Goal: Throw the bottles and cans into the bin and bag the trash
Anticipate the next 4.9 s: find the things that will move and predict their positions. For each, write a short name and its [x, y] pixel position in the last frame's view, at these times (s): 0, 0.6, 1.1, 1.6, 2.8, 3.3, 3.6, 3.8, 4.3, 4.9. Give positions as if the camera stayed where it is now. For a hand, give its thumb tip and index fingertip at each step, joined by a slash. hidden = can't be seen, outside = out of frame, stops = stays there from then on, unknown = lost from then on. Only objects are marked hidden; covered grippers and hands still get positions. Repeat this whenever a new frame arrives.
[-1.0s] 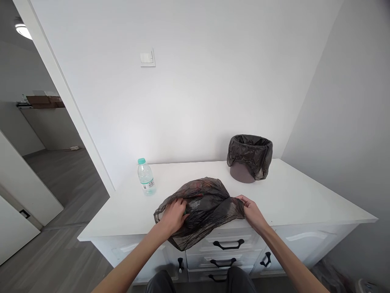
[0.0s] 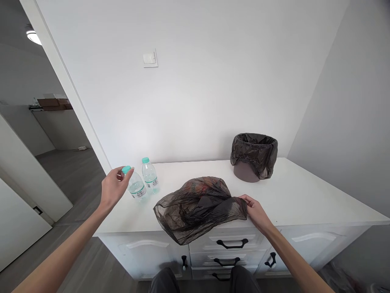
orange soda can: hidden hidden hidden [199, 191] [127, 209] [128, 197] stops
loose black plastic bag: [198, 209] [198, 208] [201, 207] [205, 207] [198, 210] [202, 209] [204, 207] [206, 203] [205, 205] [200, 219]
left hand: [134, 169]/[129, 172] [137, 181]/[127, 176] [187, 199]/[188, 196] [197, 195]/[200, 190] [136, 205]/[122, 194] [166, 209]/[170, 200] [196, 201]/[203, 199] [209, 182]/[212, 184] unknown

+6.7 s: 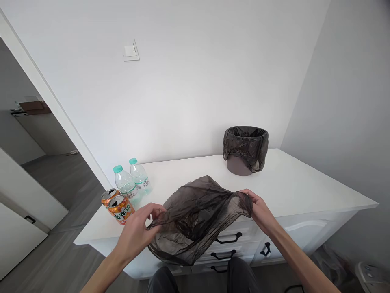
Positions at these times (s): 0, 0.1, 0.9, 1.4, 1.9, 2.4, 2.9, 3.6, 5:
loose black plastic bag: [196, 219] [195, 221] [177, 253] [182, 246] [193, 234] [199, 224] [195, 215] [195, 218] [198, 209]
left hand: [159, 220]/[163, 212] [148, 217]/[151, 215] [121, 264]/[131, 257] [117, 267]/[126, 266] [124, 258]/[136, 254] [152, 249]/[162, 223] [200, 236]/[213, 229] [162, 239]/[179, 225] [184, 210]/[188, 198]
right hand: [237, 196]/[236, 197] [241, 200]/[240, 201] [209, 222]/[210, 207] [214, 216]/[211, 206] [218, 185]/[219, 177] [215, 186]/[215, 173] [218, 202]/[213, 189] [235, 229]/[227, 205] [237, 219]/[238, 214]

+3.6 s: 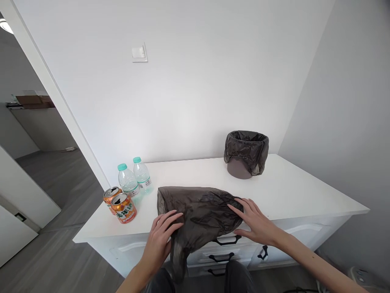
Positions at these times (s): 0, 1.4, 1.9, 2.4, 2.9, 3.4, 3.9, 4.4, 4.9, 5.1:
loose black plastic bag: [198, 217] [201, 209] [187, 213] [184, 212] [192, 215] [183, 212] [183, 218] [253, 199] [273, 196] [271, 195]
left hand: [166, 237]/[183, 224] [188, 210]/[191, 197] [196, 251]/[206, 242] [188, 239]/[193, 223] [179, 220]/[181, 213] [193, 228]/[191, 208] [176, 236]/[177, 214] [173, 206]/[174, 204] stops
right hand: [237, 229]/[229, 206] [240, 219]/[241, 215] [193, 199]/[195, 201] [185, 202]/[182, 200] [198, 208]/[198, 212] [190, 205]/[188, 194] [192, 213]/[193, 205] [260, 196]/[259, 190] [253, 192]/[256, 183] [252, 193]/[255, 185]

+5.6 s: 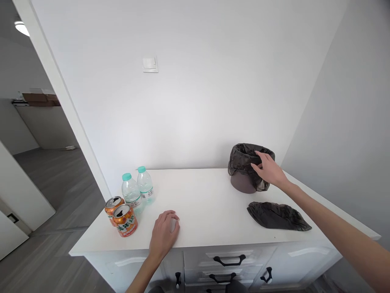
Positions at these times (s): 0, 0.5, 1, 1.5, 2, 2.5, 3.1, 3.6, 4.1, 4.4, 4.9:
clear plastic bottle with teal cap: [146, 185] [146, 185] [146, 185] [146, 185] [168, 144] [208, 156] [196, 167] hidden hidden hidden hidden
clear plastic bottle with teal cap: [132, 192] [132, 192] [132, 192] [132, 192] [132, 192] [132, 192] [132, 192] [132, 192] [131, 194] [142, 145] [223, 164]
small mauve trash bin: [247, 175] [230, 184] [210, 199] [206, 193] stops
black bin liner: [250, 164] [233, 170] [210, 183] [207, 178] stops
left hand: [176, 222]/[178, 221] [175, 224]/[178, 224] [172, 228]/[178, 225] [152, 171]/[150, 166] [175, 138]/[167, 126] [224, 140]/[218, 130] [212, 170]/[208, 166] [183, 162]/[184, 163] [133, 179]/[134, 174] [140, 141]/[132, 126] [233, 165]/[231, 158]
right hand: [253, 164]/[255, 152] [235, 169]/[239, 168] [234, 188]/[232, 180] [241, 211]/[239, 210] [241, 211]/[239, 211] [240, 209]/[238, 209] [239, 210]/[237, 210] [237, 214]/[235, 213] [237, 215]/[235, 214] [237, 214]/[235, 213] [239, 210]/[237, 210]

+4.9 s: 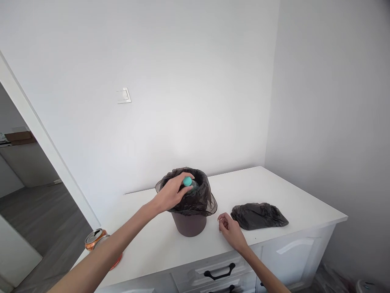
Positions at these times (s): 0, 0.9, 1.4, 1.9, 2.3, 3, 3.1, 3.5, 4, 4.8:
clear plastic bottle with teal cap: [190, 183] [185, 192] stops
orange soda can: [95, 239] [95, 239] [95, 239] [95, 239] [95, 239] [95, 239] [95, 239] [95, 239] [95, 239] [159, 177]
orange soda can: [115, 260] [115, 260] [115, 260] [115, 260] [110, 258] [140, 235] [141, 230] [145, 182] [185, 182] [185, 182]
left hand: [193, 185]/[195, 177] [170, 175]/[168, 180] [126, 199]/[126, 197] [108, 254]/[111, 241] [114, 244]/[111, 242] [144, 226]/[141, 222] [143, 223]/[141, 218] [136, 178]/[136, 174] [147, 193]/[145, 185] [156, 176]/[155, 164]

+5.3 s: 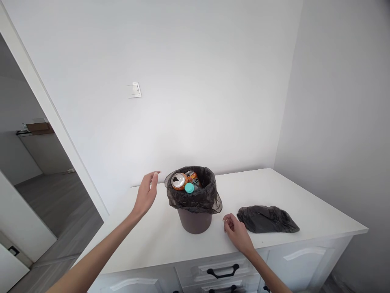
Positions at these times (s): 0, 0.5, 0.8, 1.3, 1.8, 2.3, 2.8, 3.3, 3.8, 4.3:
clear plastic bottle with teal cap: [191, 188] [191, 188] [191, 188] [191, 188] [191, 188] [191, 188] [191, 188] [191, 188] [182, 185] [182, 184]
orange soda can: [179, 181] [179, 181] [179, 181] [179, 181] [179, 181] [179, 181] [179, 181] [179, 181] [184, 172] [189, 166]
black bin liner: [193, 192] [193, 192] [193, 192] [193, 192] [193, 192] [192, 185] [190, 180] [189, 176] [189, 169] [188, 166]
left hand: [157, 176]/[160, 173] [154, 232]/[150, 221] [154, 232]/[150, 221] [154, 231]/[151, 219] [154, 224]/[156, 217] [171, 174]/[165, 177] [168, 184]/[164, 194] [153, 175]/[152, 177] [154, 148]/[152, 151] [154, 145]/[152, 148]
right hand: [225, 223]/[224, 223] [223, 224]/[223, 224] [224, 225]/[224, 224] [223, 223]/[223, 223] [220, 215]/[220, 217] [218, 170]/[222, 167] [208, 146]/[210, 144] [218, 137]/[219, 134] [227, 125]/[230, 125] [227, 121]/[229, 121]

